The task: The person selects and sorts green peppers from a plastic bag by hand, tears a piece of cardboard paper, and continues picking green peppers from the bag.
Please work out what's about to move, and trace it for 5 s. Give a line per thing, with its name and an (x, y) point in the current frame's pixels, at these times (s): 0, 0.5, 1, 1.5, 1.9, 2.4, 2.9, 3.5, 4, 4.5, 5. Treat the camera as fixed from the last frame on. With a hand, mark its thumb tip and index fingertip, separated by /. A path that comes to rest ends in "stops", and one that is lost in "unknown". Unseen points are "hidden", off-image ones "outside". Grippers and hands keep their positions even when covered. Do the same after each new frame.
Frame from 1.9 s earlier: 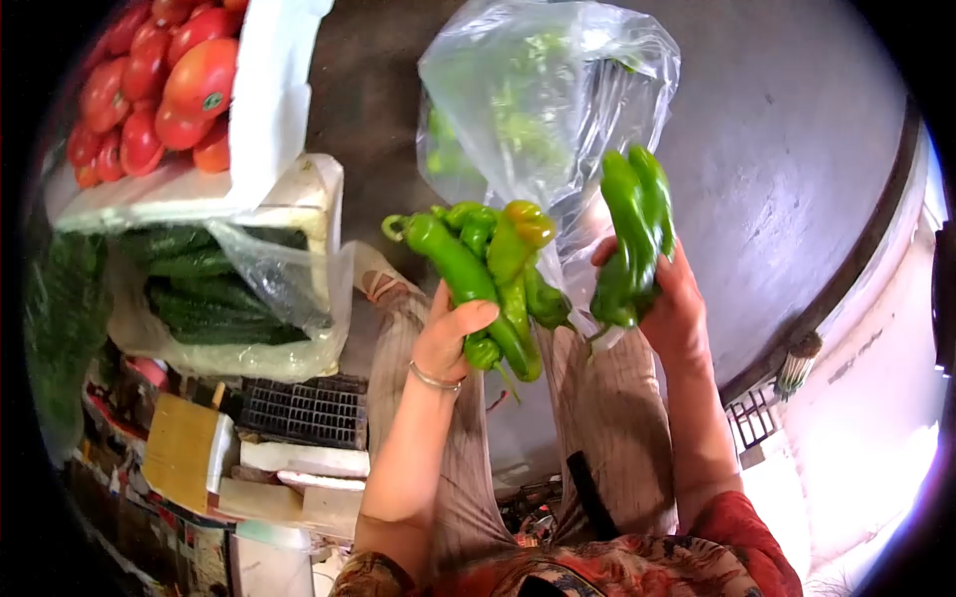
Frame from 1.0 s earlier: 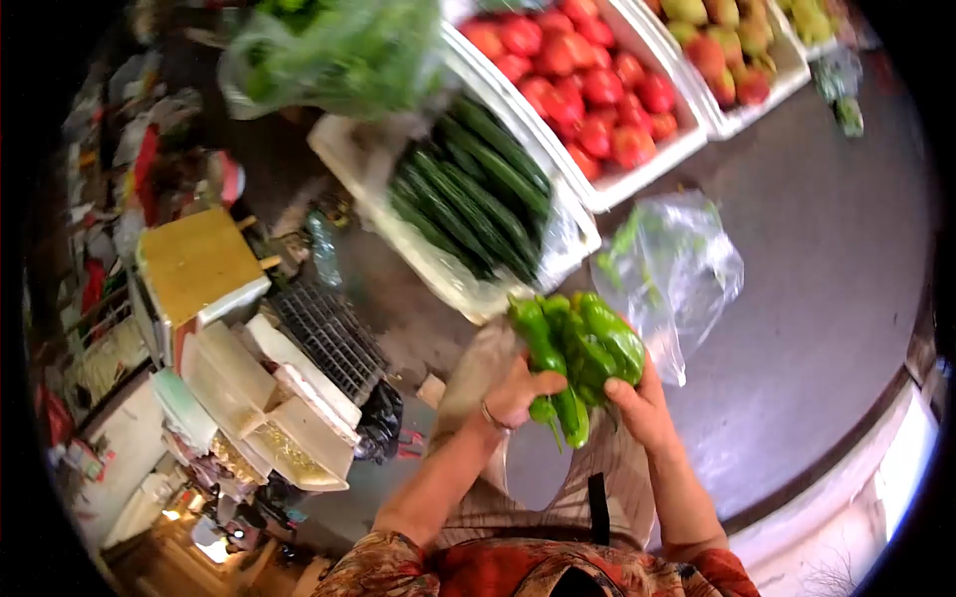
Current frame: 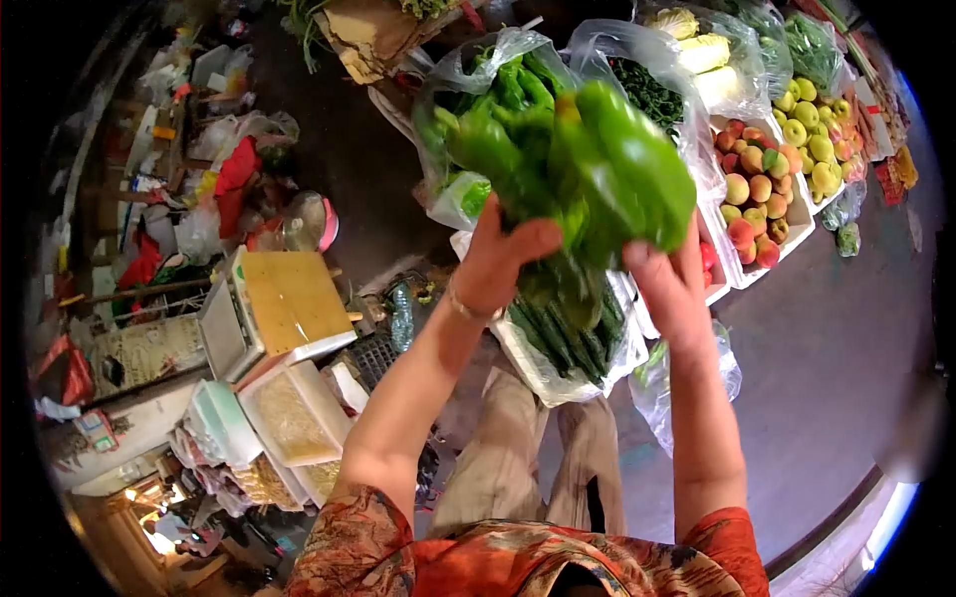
bunch of glossy green peppers: (575, 179) (501, 140) (470, 139) (464, 156) (475, 160) stops
long curved yellow-green pepper: hidden hidden hidden (407, 123) (407, 123) (407, 123) (402, 130) (521, 111) (536, 101) (589, 138) (629, 334)
clear plastic bag full of green peppers: (485, 119) (485, 119) (488, 115) (449, 110) (460, 128) (466, 145) (479, 143) (494, 156) (495, 158) (504, 165) (495, 144)
left hand: (555, 231)/(552, 174) (496, 144)/(489, 149) (484, 193)/(463, 194) (437, 219)/(444, 210) (457, 250)/(467, 231) (471, 273)/(479, 258) (476, 278)/(487, 259) (497, 260)/(506, 246) (510, 263)/(524, 250) (517, 256)/(526, 247) (617, 319)/(631, 281)
right hand: (626, 253)/(644, 156) (516, 148)/(525, 103) (485, 152)/(493, 112) (472, 146)/(492, 124) (447, 96)/(471, 84) (452, 95)/(446, 80) (450, 148)/(432, 133) (559, 144)/(563, 136) (556, 122)/(577, 106) (598, 183)/(611, 167) (630, 358)/(632, 341)

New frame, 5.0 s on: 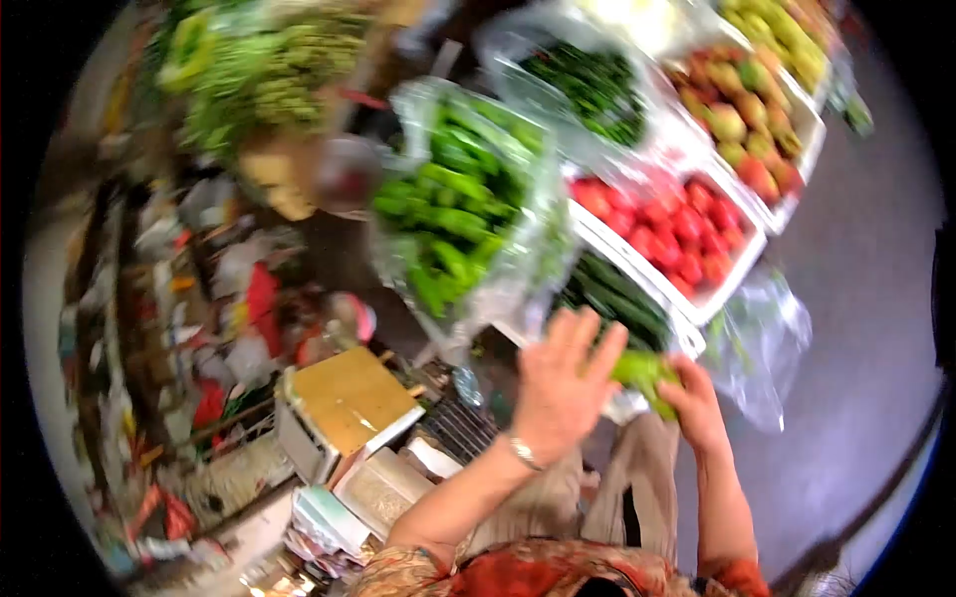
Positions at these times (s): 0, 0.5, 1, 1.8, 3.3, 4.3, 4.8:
long curved yellow-green pepper: (642, 373) (663, 465) hidden hidden hidden hidden hidden
clear plastic bag with a few peppers: (754, 343) (754, 343) (754, 343) (754, 343) (768, 354) (774, 338) (781, 327)
left hand: (615, 373)/(616, 330) (635, 459)/(634, 436) unknown
right hand: (659, 386)/(659, 365) (720, 429)/(712, 423) (734, 448)/(727, 440) (713, 479)/(709, 474) (761, 341)/(757, 333) (780, 316)/(783, 303) (777, 330)/(771, 319)

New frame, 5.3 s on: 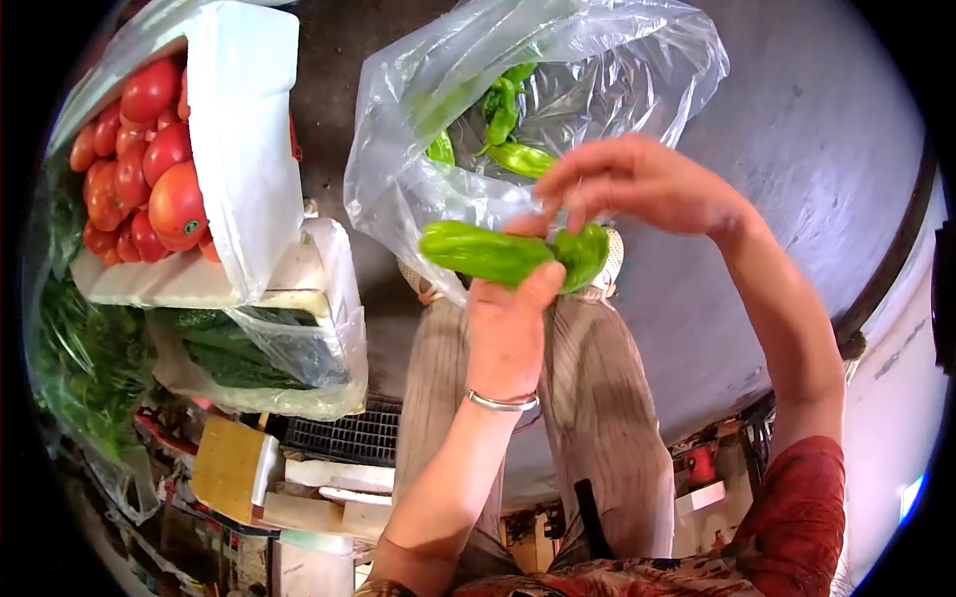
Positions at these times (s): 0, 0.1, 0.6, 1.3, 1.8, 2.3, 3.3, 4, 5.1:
clear plastic bag with a few peppers: (526, 127) (526, 127) (526, 127) (526, 127) (526, 149) (516, 160) (516, 160) (500, 181) (480, 182)
large wrinkled light green pepper: (508, 257) (506, 271) (554, 307) (521, 301) (483, 318) (478, 326) (496, 305) (395, 134) (379, 226)
green pepper with a long dark stem: hidden hidden (527, 55) (548, 266) (519, 296) (522, 288) (562, 200) (534, 151) (534, 151)
left hand: (555, 268)/(526, 219) (542, 267)/(527, 246) (602, 326)/(579, 276) (529, 291)/(517, 220) (501, 318)/(501, 241) (486, 323)/(504, 235) (519, 316)/(496, 215) (402, 156)/(352, 82) (404, 227)/(380, 161)
right hand: (574, 202)/(548, 191) (578, 113)/(569, 111) (564, 17)/(563, 7) (597, 286)/(578, 265) (442, 210)/(439, 205) (512, 189)/(503, 191) (637, 173)/(622, 158) (475, 278)/(453, 265) (489, 224)/(481, 243)

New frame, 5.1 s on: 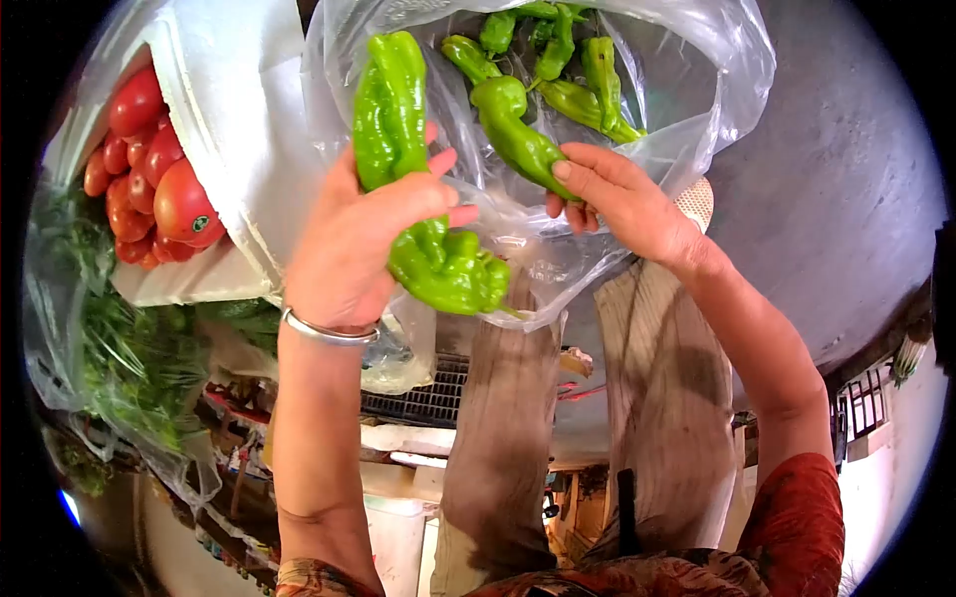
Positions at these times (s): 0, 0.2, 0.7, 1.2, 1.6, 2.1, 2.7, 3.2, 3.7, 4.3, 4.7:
large wrinkled light green pepper: (411, 187) (429, 178) (406, 181) (438, 238) (569, 395) (573, 357) (528, 341) (544, 351) (553, 362) (596, 368) (602, 370)
curved green pepper: (520, 137) (470, 152) (436, 149) (463, 154) (604, 343) (603, 303) (526, 256) (553, 269) (556, 272) (616, 285) (625, 289)
long ridged green pepper: (471, 61) (471, 61) (476, 87) (486, 216) (553, 440) (552, 388) (519, 363) (523, 377) (540, 395) (599, 419) (602, 423)
small dark green pepper: hidden hidden hidden hidden hidden (523, 42) (602, 308) (613, 331) (620, 342) (662, 369) (669, 375)
slender green pepper: hidden hidden hidden hidden hidden hidden (523, 72) (523, 72) (529, 89) (440, 87) (440, 87)
left hand: (438, 185)/(407, 107) (458, 180)/(457, 112) (445, 172)/(425, 113) (479, 214)/(468, 161) (566, 439)/(617, 315) (587, 416)/(612, 291) (540, 365)/(544, 250) (571, 396)/(566, 271) (581, 411)/(563, 267) (633, 441)/(613, 285) (637, 446)/(613, 286)
right hand: (558, 171)/(551, 195) (503, 179)/(490, 204) (494, 115)/(514, 107) (549, 297)/(525, 220) (559, 25)/(562, 7) (547, 59)/(541, 35) (610, 169)/(586, 143) (597, 45)/(581, 35) (628, 70)/(613, 59) (593, 110)/(596, 82) (617, 91)/(644, 70)

